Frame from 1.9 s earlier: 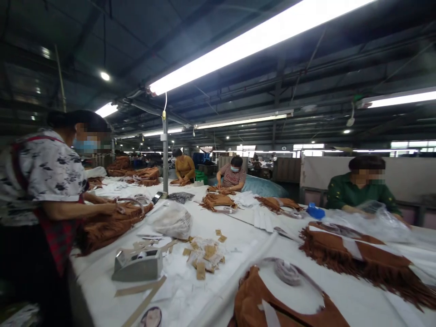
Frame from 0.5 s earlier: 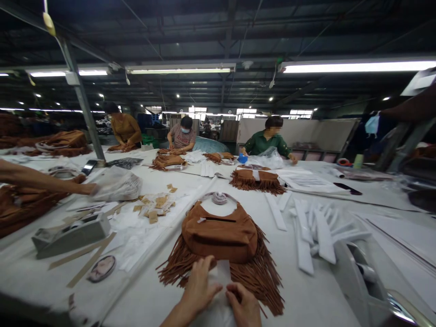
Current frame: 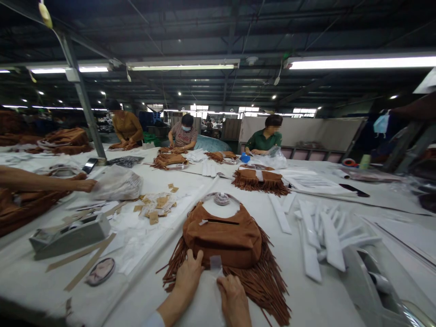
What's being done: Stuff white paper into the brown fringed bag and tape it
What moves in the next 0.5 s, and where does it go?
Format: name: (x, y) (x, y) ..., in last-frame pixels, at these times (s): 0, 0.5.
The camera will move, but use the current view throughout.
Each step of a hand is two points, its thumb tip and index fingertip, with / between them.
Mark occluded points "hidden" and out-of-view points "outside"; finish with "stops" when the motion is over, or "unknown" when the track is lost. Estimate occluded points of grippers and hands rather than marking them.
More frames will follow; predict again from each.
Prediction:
right hand: (222, 282)/(217, 284) (231, 286)/(220, 279)

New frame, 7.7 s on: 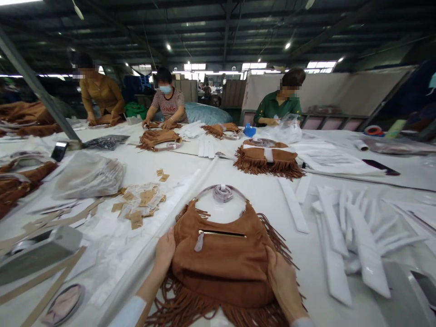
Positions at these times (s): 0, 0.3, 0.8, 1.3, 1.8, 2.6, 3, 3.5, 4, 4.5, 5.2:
right hand: (269, 247)/(267, 257) (271, 251)/(270, 255) (281, 243)/(272, 262) (266, 240)/(262, 257) (279, 250)/(271, 256) (270, 264)/(269, 261) (270, 263)/(272, 262) (240, 273)/(238, 265) (231, 267)/(234, 259) (217, 293)/(227, 263) (217, 307)/(218, 278)

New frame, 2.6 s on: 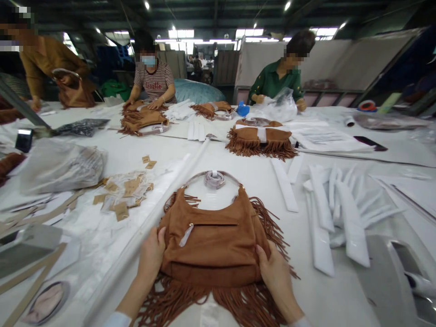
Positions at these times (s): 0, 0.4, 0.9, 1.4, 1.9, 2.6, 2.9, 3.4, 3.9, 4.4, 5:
left hand: (163, 229)/(161, 235) (162, 228)/(160, 232) (212, 266)/(214, 254) (217, 242)/(205, 250) (222, 237)/(203, 246) (205, 256)/(202, 249) (206, 252)/(203, 246) (207, 248)/(204, 244) (207, 250)/(204, 244) (215, 249)/(209, 242) (214, 248)/(210, 245)
right hand: (261, 246)/(260, 242) (262, 244)/(263, 242) (231, 259)/(229, 250) (221, 254)/(225, 245) (209, 277)/(218, 249) (208, 291)/(208, 265) (190, 296)/(193, 264) (187, 300)/(189, 279) (218, 286)/(217, 277) (238, 284)/(233, 283) (249, 295)/(243, 296)

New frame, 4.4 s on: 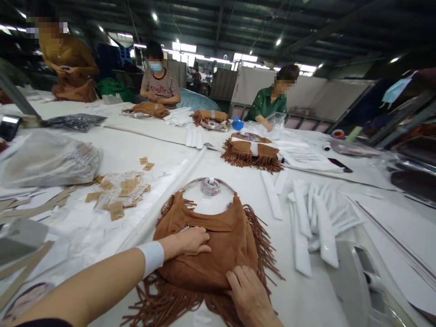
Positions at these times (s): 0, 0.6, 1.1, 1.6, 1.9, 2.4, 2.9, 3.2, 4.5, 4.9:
brown fringed bag: (206, 247) (206, 253) (209, 251) (209, 254) (208, 257) (204, 261) (203, 258) (208, 258) hidden hidden
left hand: (210, 250)/(204, 244) (208, 250)/(204, 248) (206, 295)/(210, 258) (200, 289)/(202, 285) (197, 284)/(197, 292) (192, 290)/(199, 292) (227, 310)/(231, 285) (261, 289)/(245, 290) unknown
right hand: (231, 282)/(227, 280) (240, 293)/(235, 293) (229, 291)/(231, 282) (225, 294)/(222, 289) (237, 294)/(232, 299) (259, 272)/(262, 289) (262, 285)/(262, 292) (265, 288)/(256, 288) unknown

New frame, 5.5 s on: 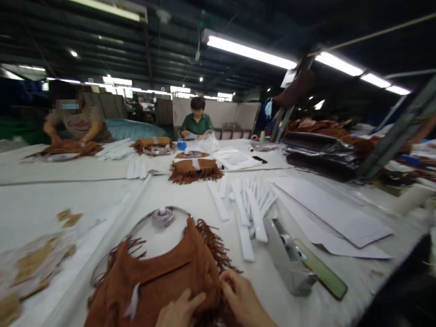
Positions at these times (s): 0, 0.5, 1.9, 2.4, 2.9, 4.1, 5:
brown fringed bag: (158, 289) (159, 294) (157, 299) (158, 306) (158, 298) stops
left hand: (192, 319)/(204, 301) (193, 322)/(195, 304) outside outside outside outside outside
right hand: (220, 285)/(214, 282) outside/(181, 301) (187, 324)/outside (196, 324)/outside (184, 313)/(191, 307) (184, 304)/(187, 303) outside

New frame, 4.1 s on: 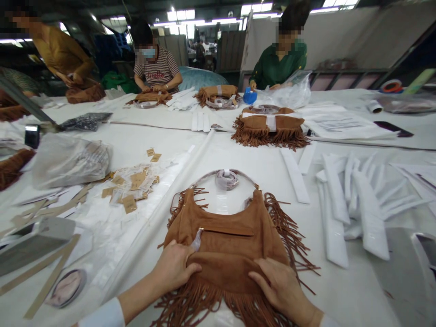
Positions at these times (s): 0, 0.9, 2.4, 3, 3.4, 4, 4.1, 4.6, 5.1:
left hand: (198, 263)/(191, 263) (219, 297)/(219, 286) (207, 257)/(199, 265) (204, 257)/(197, 257) (195, 259)/(189, 261) (197, 255)/(193, 255) (195, 254)/(196, 251) (222, 270)/(226, 267) (229, 282)/(241, 268)
right hand: (253, 270)/(255, 270) (247, 289)/(237, 288) (236, 265)/(240, 267) (238, 265)/(247, 269) (239, 261)/(247, 268) (241, 255)/(246, 261) (242, 256)/(245, 263) (243, 255)/(242, 261) (253, 230)/(250, 231)

